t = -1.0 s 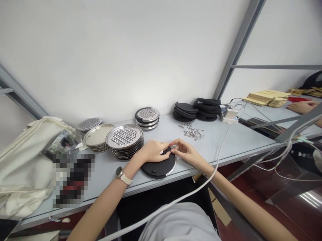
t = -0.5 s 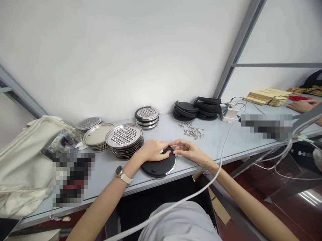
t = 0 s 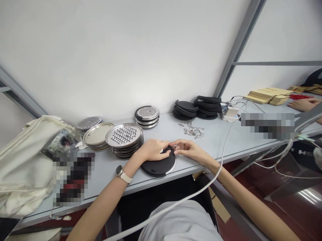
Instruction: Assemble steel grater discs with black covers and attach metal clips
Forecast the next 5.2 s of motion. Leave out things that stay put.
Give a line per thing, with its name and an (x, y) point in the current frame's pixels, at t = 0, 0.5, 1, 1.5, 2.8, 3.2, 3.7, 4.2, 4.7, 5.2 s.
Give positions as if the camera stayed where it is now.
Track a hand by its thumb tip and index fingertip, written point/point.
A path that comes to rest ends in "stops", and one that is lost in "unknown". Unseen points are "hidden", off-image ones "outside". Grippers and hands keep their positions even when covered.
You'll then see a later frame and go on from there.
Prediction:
right hand: (175, 153)/(170, 146) (175, 153)/(169, 145) (176, 154)/(170, 143) (176, 152)/(170, 143) (175, 151)/(171, 146) (174, 150)/(171, 146) (175, 149)/(171, 147) (176, 147)/(174, 147) (179, 146)/(173, 148) (176, 151)/(172, 148)

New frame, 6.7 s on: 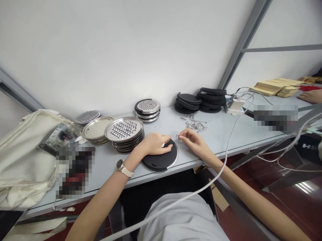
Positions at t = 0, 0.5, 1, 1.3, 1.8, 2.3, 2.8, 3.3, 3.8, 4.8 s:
right hand: (181, 136)/(181, 138) (180, 137)/(180, 138) (180, 137)/(179, 138) (177, 142)/(176, 143) (178, 140)/(176, 141) (176, 140)/(174, 140) (174, 140)/(173, 140) (172, 137)/(171, 137) (174, 140)/(171, 139) (176, 144)/(172, 141)

